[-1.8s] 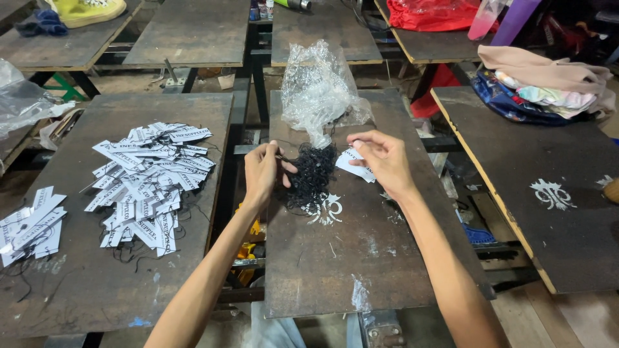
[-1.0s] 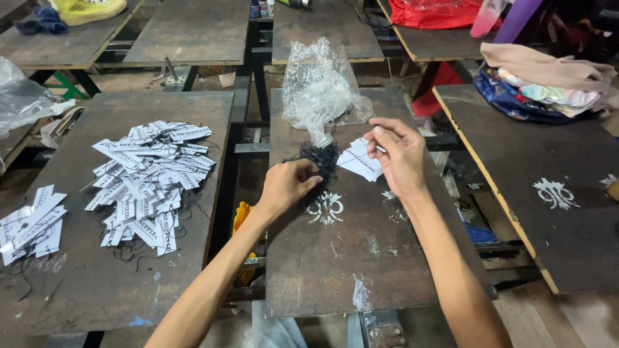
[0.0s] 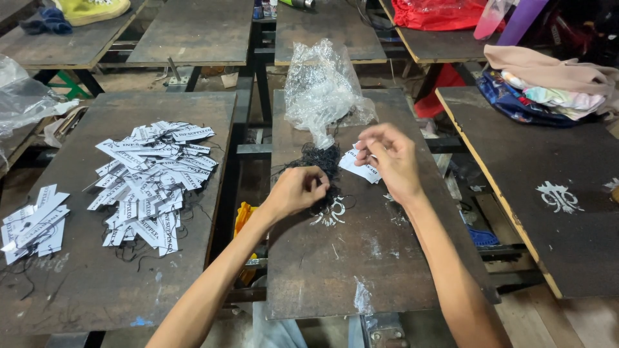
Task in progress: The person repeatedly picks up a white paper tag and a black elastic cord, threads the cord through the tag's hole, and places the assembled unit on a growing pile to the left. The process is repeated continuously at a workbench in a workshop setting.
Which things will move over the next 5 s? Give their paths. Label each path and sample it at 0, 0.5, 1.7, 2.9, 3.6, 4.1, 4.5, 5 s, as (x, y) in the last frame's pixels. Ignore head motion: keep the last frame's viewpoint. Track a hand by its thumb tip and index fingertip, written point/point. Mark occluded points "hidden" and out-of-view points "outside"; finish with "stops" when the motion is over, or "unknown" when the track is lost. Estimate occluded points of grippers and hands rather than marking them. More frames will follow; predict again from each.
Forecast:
white printed paper tag: (363, 166) (363, 166) (363, 166) (363, 166) (363, 166) (363, 166) (349, 152) (349, 147)
black elastic cord: (343, 162) (342, 160) (321, 167) (301, 160) (297, 160) (296, 160) hidden hidden
left hand: (327, 190)/(327, 185) (310, 187)/(305, 187) (316, 153)/(337, 170) (301, 159)/(309, 153) stops
right hand: (370, 138)/(363, 133) (376, 134)/(371, 126) (332, 168)/(325, 161) (354, 169)/(354, 160) (355, 168)/(357, 162) (352, 165)/(352, 161) (353, 167)/(354, 153) (359, 159)/(359, 163)

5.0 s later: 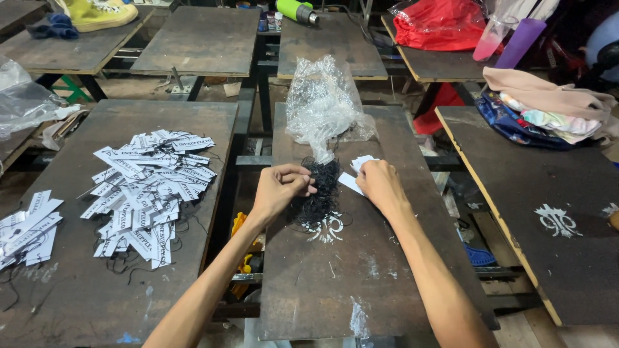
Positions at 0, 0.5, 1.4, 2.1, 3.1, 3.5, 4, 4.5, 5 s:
white printed paper tag: (358, 172) (356, 175) (333, 175) (331, 179) (336, 185) (341, 193) (333, 171) (330, 177) (311, 148)
black elastic cord: hidden hidden (312, 171) (309, 174) (316, 168) (318, 170) (337, 159) (347, 152) (286, 150)
left hand: (309, 179)/(311, 174) (309, 176)/(311, 175) (311, 172)/(312, 172) (310, 171)/(314, 170) (316, 176)/(318, 176) (322, 179)/(325, 180) (309, 168)/(313, 170) (304, 167)/(307, 171) (284, 151)/(288, 157)
right hand: (362, 177)/(362, 181) (360, 173)/(361, 179) (345, 164)/(337, 163) (333, 183)/(331, 167) (332, 185)/(328, 173) (330, 179)/(325, 178) (359, 148)/(356, 151) (391, 136)/(387, 137) (354, 168)/(353, 166)

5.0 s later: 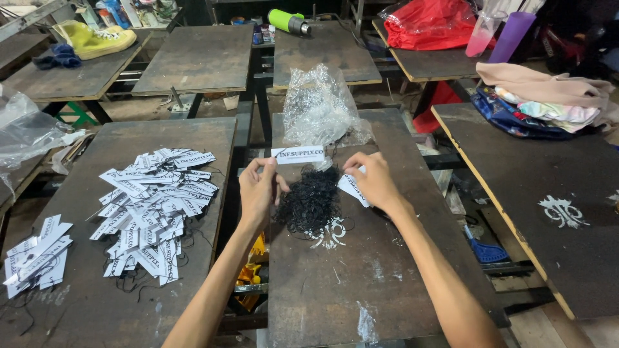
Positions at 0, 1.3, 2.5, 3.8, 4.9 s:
white printed paper tag: (298, 155) (158, 146) (155, 161) stops
black elastic cord: hidden hidden (340, 217) (326, 197) (327, 200)
left hand: (274, 159)/(279, 165) (143, 162)/(144, 165) (248, 155)/(247, 162) (321, 195)/(322, 184) (323, 196)/(322, 203)
right hand: (346, 171)/(345, 169) (344, 169)/(341, 162) (344, 219)/(342, 217) (329, 206)/(329, 206) (330, 201)/(335, 197)

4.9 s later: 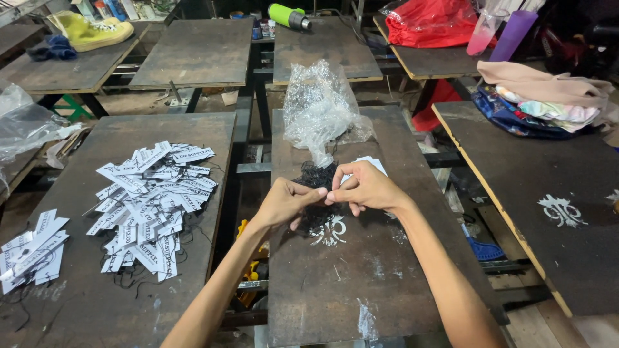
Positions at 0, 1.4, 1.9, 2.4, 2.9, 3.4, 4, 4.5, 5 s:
white printed paper tag: hidden hidden (360, 181) (361, 177) (363, 179) (339, 159) (318, 165) stops
black elastic cord: (327, 196) (319, 188) (320, 189) (318, 189) (318, 189) (319, 187) (319, 190) (320, 187) (319, 183)
left hand: (323, 193)/(322, 199) (315, 189)/(314, 176) (315, 191)/(315, 179) (317, 189)/(315, 181) (315, 185)/(316, 181) (314, 185)/(315, 182) (317, 188)/(319, 185) (319, 188)/(323, 185) (319, 184)/(319, 181)
right hand: (331, 198)/(335, 193) (339, 201)/(338, 195) (366, 195)/(365, 185) (372, 188)/(371, 179) (376, 184)/(373, 180) (344, 173)/(349, 157) (322, 180)/(325, 172) (319, 178)/(323, 172) (321, 184)/(318, 173)

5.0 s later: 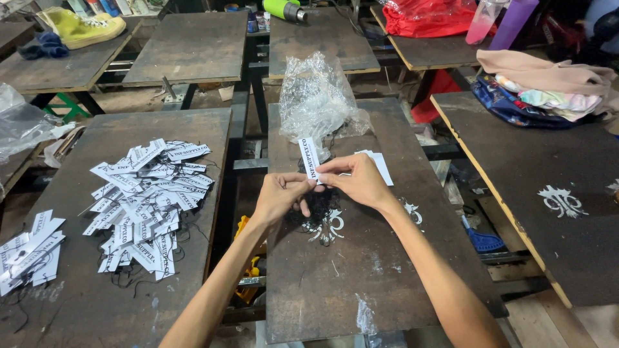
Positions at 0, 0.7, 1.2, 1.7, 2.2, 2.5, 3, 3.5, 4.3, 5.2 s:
white printed paper tag: (310, 160) (304, 156) (301, 154) (296, 154) (287, 138) (291, 140) (305, 149) (324, 174) (170, 110) (151, 151)
black elastic cord: (316, 180) (324, 171) (345, 149) (357, 140) (299, 161) (301, 164) (302, 173) hidden hidden hidden
left hand: (316, 181)/(316, 178) (313, 177)/(314, 180) (310, 176)/(312, 180) (308, 172)/(312, 178) (295, 163)/(302, 169) (296, 163)/(301, 170) (298, 163)/(303, 179) (305, 184)/(307, 195) (183, 130)/(194, 135) (137, 163)/(129, 168)
right hand: (318, 180)/(315, 169) (333, 161)/(329, 159) (379, 129)/(376, 126) (400, 120)/(397, 118) (389, 126)/(387, 124) (371, 147)/(370, 143) (374, 147)/(371, 144) (361, 144)/(358, 141) (333, 166)/(329, 158) (342, 183)/(338, 181)

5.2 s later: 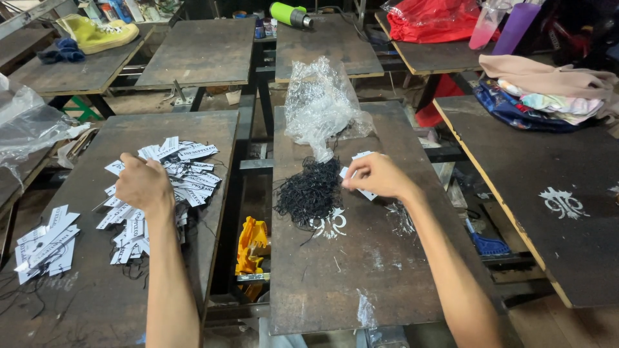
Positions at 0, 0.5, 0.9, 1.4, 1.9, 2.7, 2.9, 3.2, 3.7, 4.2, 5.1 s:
black elastic cord: (309, 237) (307, 242) (307, 244) (338, 174) (355, 160) (350, 155) (348, 153) (349, 153) (315, 166) (314, 169) (315, 174)
left hand: (149, 163)/(141, 168) (185, 146)/(180, 148) (209, 144)/(205, 147) (289, 162)/(285, 161) (323, 200)/(327, 190) (317, 196)/(322, 178) (312, 188)/(316, 172) (305, 193)/(308, 185) (324, 176)/(320, 164) (315, 171)/(315, 164) (316, 177)/(313, 171)
right hand: (347, 185)/(344, 182) (310, 241)/(306, 241) (312, 249)/(312, 248) (340, 165)/(338, 169) (384, 129)/(379, 136) (380, 127)/(377, 130) (382, 127)/(379, 129) (393, 122)/(391, 123) (321, 171)/(319, 172) (344, 166)/(345, 162) (371, 172)/(368, 161)

